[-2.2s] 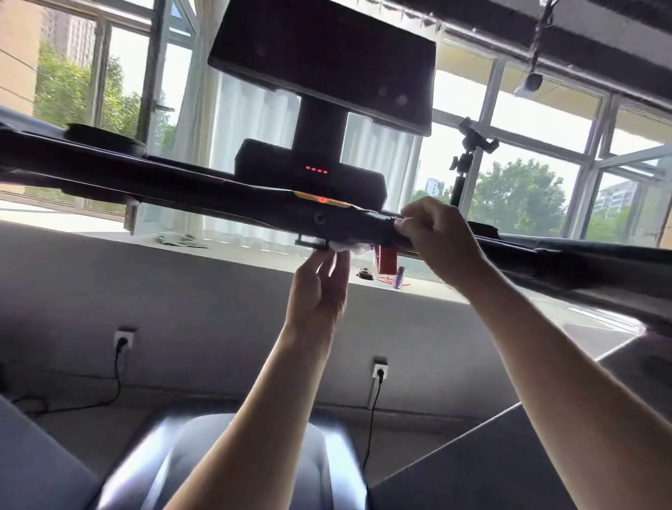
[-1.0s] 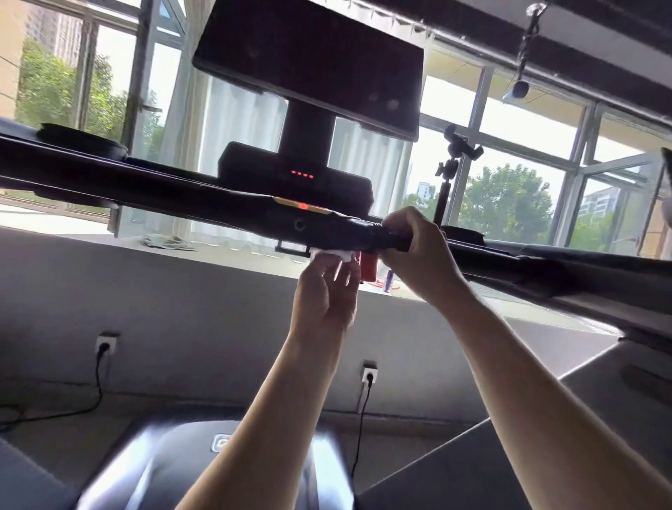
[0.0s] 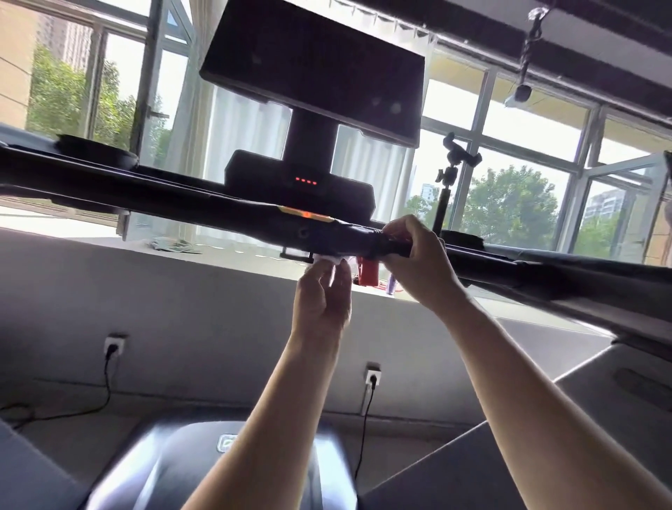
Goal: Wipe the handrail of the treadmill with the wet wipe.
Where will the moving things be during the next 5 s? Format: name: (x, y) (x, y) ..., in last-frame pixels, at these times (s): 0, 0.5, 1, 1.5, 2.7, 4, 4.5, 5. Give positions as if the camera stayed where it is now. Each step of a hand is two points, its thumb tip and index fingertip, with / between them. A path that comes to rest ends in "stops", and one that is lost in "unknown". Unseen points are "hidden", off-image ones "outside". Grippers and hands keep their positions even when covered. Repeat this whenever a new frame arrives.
white wet wipe: (333, 260) (250, 243) (263, 248) (270, 247) (348, 254) (269, 216) (252, 191) (268, 197)
left hand: (345, 263)/(335, 252) (266, 248)/(260, 234) (279, 246)/(274, 226) (285, 247)/(284, 230) (347, 262)/(343, 256) (268, 217)/(266, 220) (235, 198)/(250, 189) (253, 196)/(261, 199)
right hand: (380, 260)/(382, 239) (377, 257)/(379, 238) (377, 258)/(378, 237) (377, 258)/(378, 236) (370, 257)/(379, 235) (392, 222)/(381, 237) (374, 241)/(382, 244) (364, 230)/(368, 235)

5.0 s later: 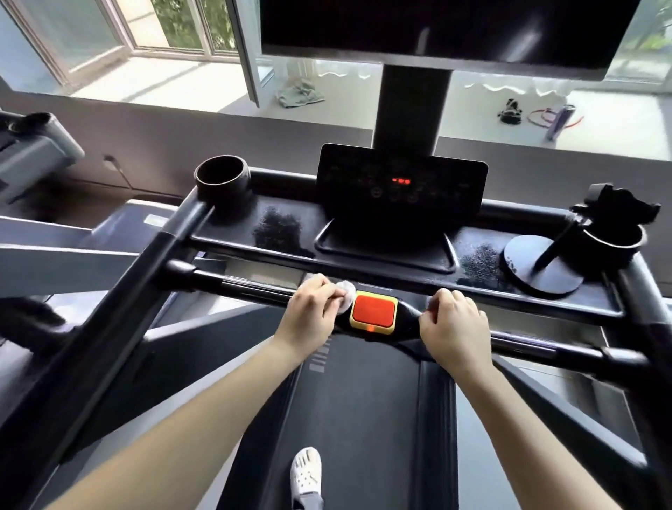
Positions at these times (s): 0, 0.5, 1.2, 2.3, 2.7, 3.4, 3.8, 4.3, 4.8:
white wet wipe: (344, 294) (342, 291) (329, 267) (305, 284) (306, 293) (305, 295) (313, 290) (315, 292) (306, 305)
left hand: (333, 300)/(339, 301) (335, 285)/(343, 291) (327, 259)/(327, 256) (284, 288)/(290, 306) (286, 287)/(291, 304) (288, 288)/(291, 305) (289, 291)/(288, 307) (288, 291)/(290, 309) (296, 304)/(304, 320)
right hand: (429, 311)/(435, 311) (397, 297)/(393, 300) (323, 254)/(328, 262) (318, 296)/(311, 298) (322, 311)/(309, 301) (307, 303)/(311, 294) (317, 287)/(325, 298) (314, 288)/(320, 294) (304, 311)/(316, 304)

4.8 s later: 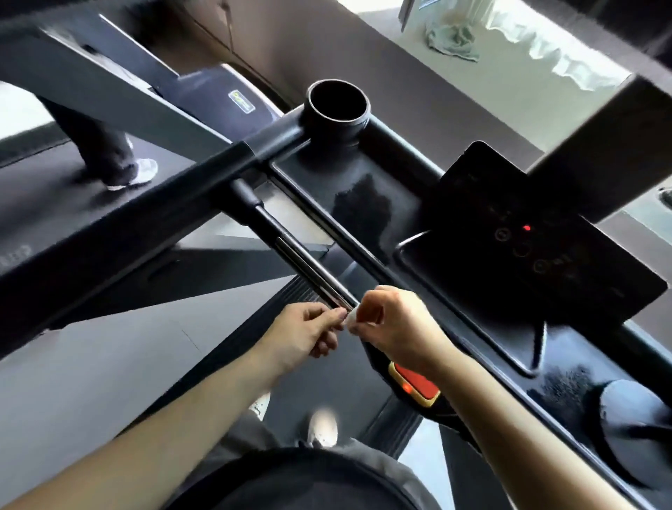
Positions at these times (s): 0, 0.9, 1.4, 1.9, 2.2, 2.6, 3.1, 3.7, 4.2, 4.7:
white wet wipe: (352, 317) (346, 336) (349, 335) (355, 340) (368, 306) (369, 336) (367, 305) (347, 334) (375, 313) (370, 307)
left hand: (342, 308)/(340, 330) (343, 325)/(354, 319) (320, 313)/(361, 317) (319, 318)/(366, 322) (313, 297)/(367, 304) (358, 312)/(383, 329) (312, 292)/(365, 305) (345, 333)/(355, 321) (371, 308)/(370, 304) (369, 308)/(364, 304)
right hand: (346, 323)/(363, 323) (382, 335)/(375, 326) (391, 331)/(381, 326) (383, 332)/(380, 321) (382, 335)/(377, 320) (382, 334)/(378, 318) (380, 334)/(378, 319) (383, 336)/(382, 321) (385, 336)/(387, 324) (385, 334)/(390, 324)

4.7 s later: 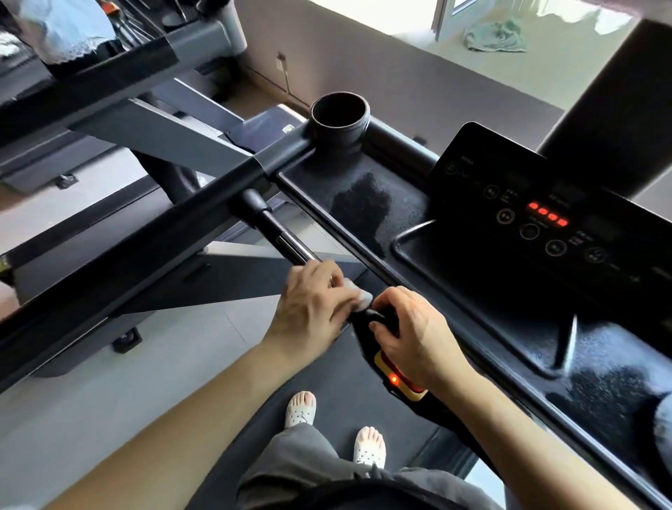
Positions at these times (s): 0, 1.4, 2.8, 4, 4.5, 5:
white wet wipe: (358, 297) (315, 263) (310, 260) (319, 298) (313, 316) (311, 297)
left hand: (355, 297)/(354, 295) (298, 268)/(297, 265) (302, 268)/(309, 254) (315, 295)/(322, 291) (297, 299)/(303, 303) (286, 274)/(294, 277)
right hand: (374, 325)/(378, 314) (322, 260)/(322, 281) (307, 272)/(313, 263) (326, 290)/(318, 283) (320, 309)/(315, 292) (320, 309)/(321, 298)

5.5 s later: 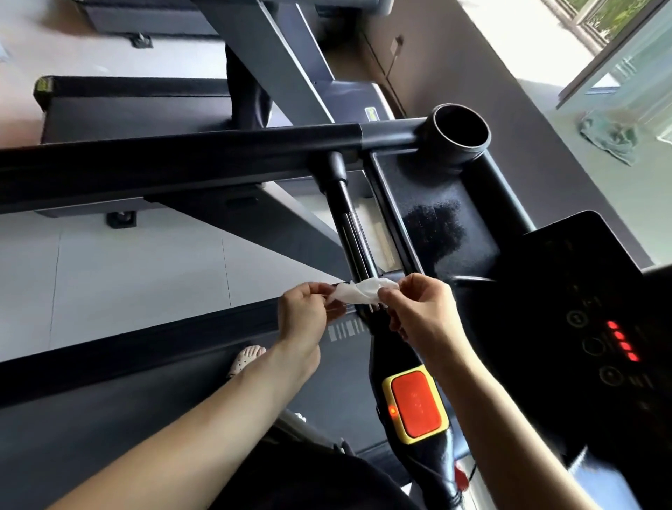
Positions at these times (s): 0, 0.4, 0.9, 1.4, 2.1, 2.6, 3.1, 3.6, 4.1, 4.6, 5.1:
white wet wipe: (362, 291) (371, 285) (361, 283) (375, 302) (376, 277) (376, 280) (372, 299) (371, 257) (382, 308) (386, 302) (363, 295)
left hand: (320, 302)/(336, 290) (367, 279)/(358, 278) (359, 283)/(334, 275) (388, 295)/(396, 317) (395, 277)/(394, 274) (396, 290)/(393, 287) (405, 314)/(394, 320) (388, 256)/(378, 257) (404, 322)/(398, 321) (409, 302)/(386, 310) (381, 303)/(350, 295)
right hand: (382, 290)/(391, 303) (387, 288)/(401, 284) (383, 295)/(393, 296) (391, 302)/(401, 309) (399, 314)/(402, 317) (405, 322)/(406, 321) (402, 322)/(403, 320) (403, 324)/(402, 322) (383, 346)/(405, 347) (381, 344)/(412, 354) (386, 299)/(397, 299)

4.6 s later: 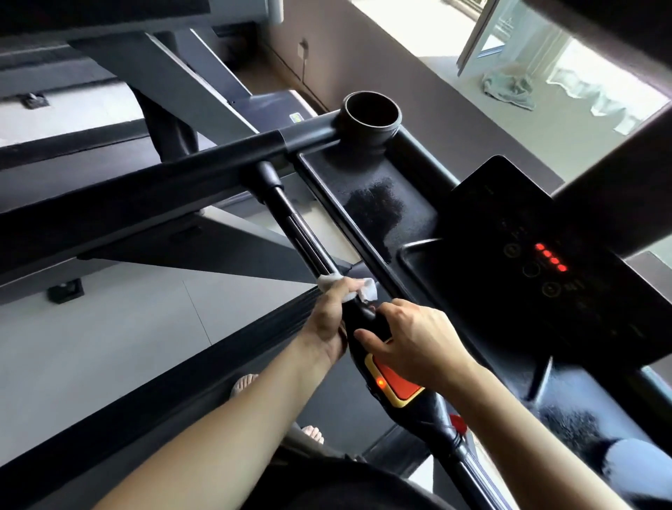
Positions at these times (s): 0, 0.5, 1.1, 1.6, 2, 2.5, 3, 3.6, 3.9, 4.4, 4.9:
white wet wipe: (349, 287) (324, 287) (319, 261) (330, 246) (327, 258) (316, 242) (337, 264) (318, 239) (322, 242) hidden hidden
left hand: (370, 281)/(351, 295) (343, 289)/(313, 291) (309, 244)/(297, 260) (323, 261)/(333, 262) (302, 254)/(293, 273) (303, 254)/(305, 262) (301, 256)/(298, 267) (304, 256)/(298, 269) (305, 253)/(299, 266) (303, 256)/(302, 267) (286, 258)/(288, 255)
right hand: (354, 326)/(385, 327) (346, 283)/(356, 280) (343, 258)/(337, 262) (336, 248)/(330, 242) (334, 262)/(327, 264) (321, 252)/(313, 246) (340, 264)/(336, 281) (322, 247)/(315, 258) (324, 244)/(320, 262) (311, 260)/(305, 239) (321, 296)/(309, 260)

